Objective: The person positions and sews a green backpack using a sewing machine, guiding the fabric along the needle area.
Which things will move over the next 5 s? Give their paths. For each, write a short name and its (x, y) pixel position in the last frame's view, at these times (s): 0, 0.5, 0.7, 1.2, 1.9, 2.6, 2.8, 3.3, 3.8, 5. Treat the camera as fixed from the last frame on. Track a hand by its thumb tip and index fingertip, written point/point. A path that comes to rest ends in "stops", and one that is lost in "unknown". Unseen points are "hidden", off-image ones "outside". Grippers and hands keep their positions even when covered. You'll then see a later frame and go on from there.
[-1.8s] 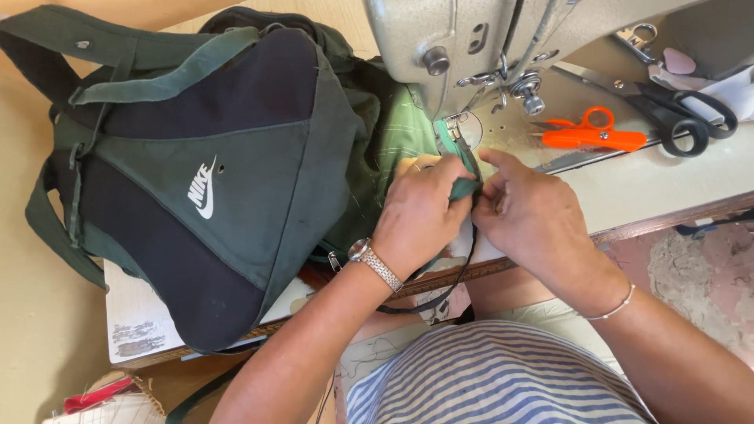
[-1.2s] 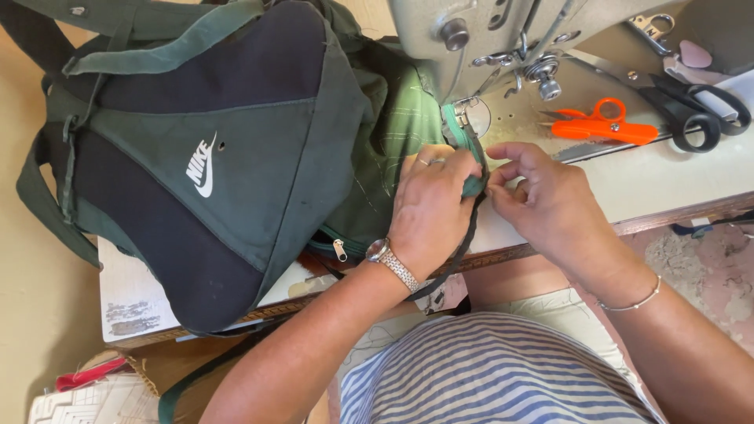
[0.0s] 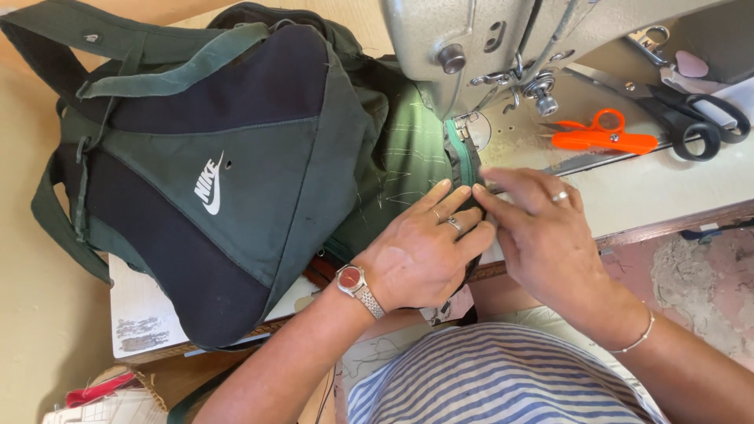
left hand: (459, 250)/(477, 233) (476, 266)/(477, 190) (476, 267)/(474, 189) (474, 260)/(468, 190) (482, 239)/(463, 167) (450, 245)/(460, 200) (446, 224)/(446, 202) (454, 205)/(446, 193) (454, 221)/(444, 204) (463, 217)/(468, 194)
right hand: (498, 216)/(477, 192) (497, 252)/(473, 225) (520, 253)/(490, 238) (482, 199)/(468, 180) (481, 206)/(477, 155) (478, 206)/(484, 162) (479, 197)/(479, 163) (486, 172)/(483, 169) (482, 163)/(485, 164) (482, 200)/(482, 177)

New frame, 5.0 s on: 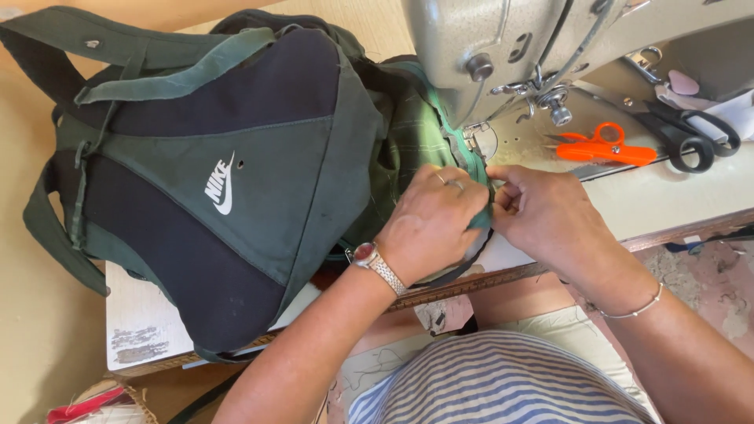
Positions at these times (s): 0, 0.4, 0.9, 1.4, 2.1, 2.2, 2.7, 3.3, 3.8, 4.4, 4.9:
green and navy Nike backpack: (245, 168) (246, 170) (248, 168) (246, 168) (246, 166) (246, 166) (246, 168) (244, 170) (236, 220) (222, 231) (227, 231)
left hand: (475, 224)/(480, 201) (474, 240)/(483, 213) (478, 247)/(485, 220) (485, 255)/(485, 216) (502, 276)/(484, 202) (504, 273)/(485, 194) (508, 258)/(481, 184) (508, 252)/(473, 173) (435, 242)/(396, 187) (450, 223)/(445, 234) (442, 214)/(463, 180)
right hand: (495, 207)/(493, 185) (492, 226)/(492, 190) (499, 243)/(495, 224) (500, 170)/(489, 154) (495, 175)/(483, 159) (494, 172)/(482, 156) (506, 164)/(481, 157) (511, 174)/(488, 169) (511, 216)/(476, 194) (513, 228)/(503, 187) (490, 232)/(489, 232)

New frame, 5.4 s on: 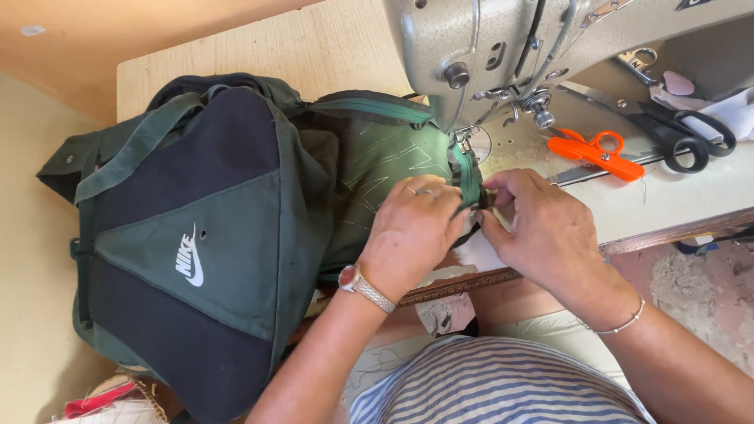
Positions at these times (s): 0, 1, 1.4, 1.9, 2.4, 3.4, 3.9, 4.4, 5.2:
left hand: (469, 209)/(458, 202) (453, 205)/(456, 191) (460, 214)/(462, 205) (472, 232)/(474, 213) (470, 265)/(474, 218) (475, 276)/(472, 215) (479, 260)/(470, 196) (479, 245)/(464, 188) (350, 268)/(359, 257)
right hand: (483, 214)/(494, 191) (488, 175)/(496, 181) (488, 210)/(501, 205) (488, 222)/(495, 223) (483, 235)/(490, 231) (486, 201)/(470, 184) (486, 194)/(469, 172) (490, 186)/(471, 159) (501, 214)/(468, 200)

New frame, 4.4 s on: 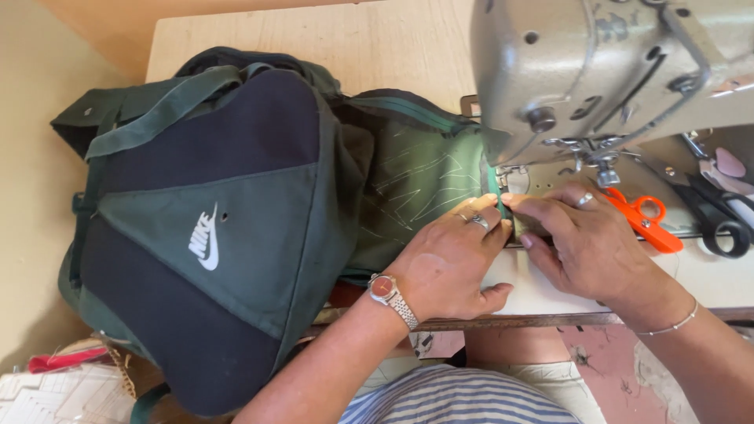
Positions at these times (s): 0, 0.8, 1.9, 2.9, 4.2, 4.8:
green and navy Nike backpack: (242, 219) (233, 219) (261, 216) (268, 205) stops
left hand: (506, 289)/(500, 227) (371, 287)/(380, 277) (484, 282)/(498, 266) (476, 229)/(480, 227) (473, 253)/(495, 242) (487, 255)/(482, 249)
right hand: (528, 230)/(516, 199) (536, 262)/(505, 241) (535, 275)/(513, 249) (521, 217)/(524, 223) (509, 255)/(512, 214) (510, 270)/(501, 228)

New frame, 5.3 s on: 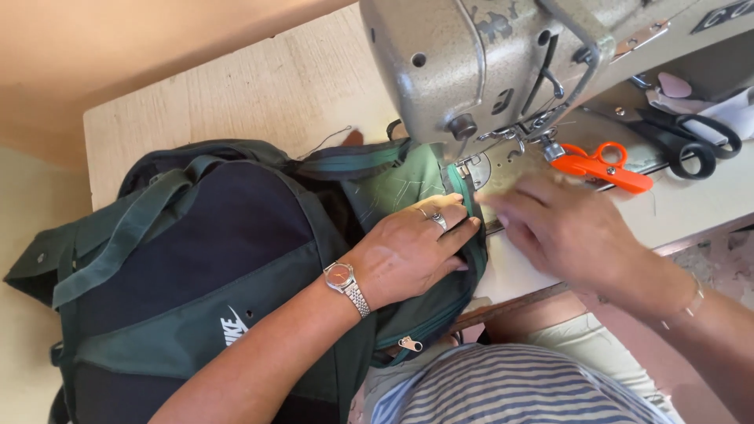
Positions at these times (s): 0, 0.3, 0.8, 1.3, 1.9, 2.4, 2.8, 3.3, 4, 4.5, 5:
green and navy Nike backpack: (242, 286) (245, 296) (252, 290) (253, 308) (247, 311) (245, 303) (236, 297) (237, 293) (239, 285) (253, 275) (255, 275)
left hand: (461, 262)/(471, 221) (464, 259)/(473, 218) (462, 227)/(465, 188) (478, 298)/(461, 277) (407, 276)/(400, 296) (476, 276)/(471, 273) (454, 244)/(456, 242) (447, 238)/(461, 223) (438, 207)/(447, 202) (460, 215)/(465, 209) (457, 241)/(470, 196)
right hand: (506, 215)/(483, 202) (490, 211)/(476, 201) (492, 196)/(473, 179) (493, 217)/(480, 196) (490, 271)/(492, 216) (481, 246)/(498, 206) (477, 207)/(495, 200) (491, 215)/(498, 219) (488, 242)/(487, 211) (495, 238)/(485, 201) (498, 238)/(493, 186)

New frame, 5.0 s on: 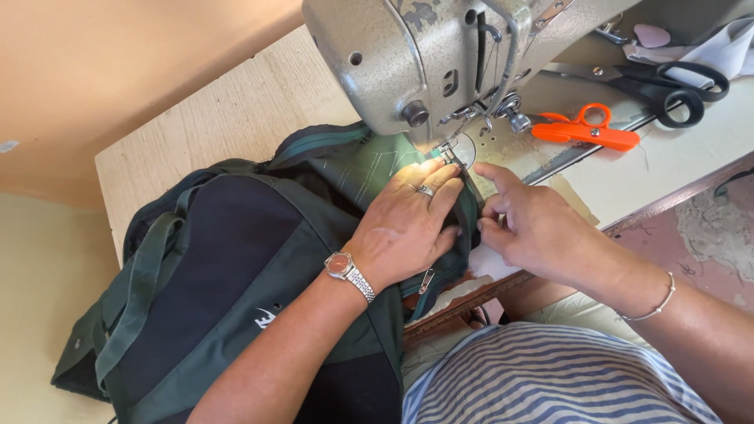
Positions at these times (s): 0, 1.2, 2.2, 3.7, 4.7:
green and navy Nike backpack: (263, 289) (259, 291) (263, 297) (266, 321) (219, 357)
left hand: (452, 231)/(456, 185) (462, 232)/(465, 217) (451, 217)/(460, 205) (462, 382)/(447, 351) outside
right hand: (490, 222)/(480, 172) (493, 241)/(480, 217) (476, 181)/(458, 166) (496, 228)/(471, 201) (370, 318)/(358, 297)

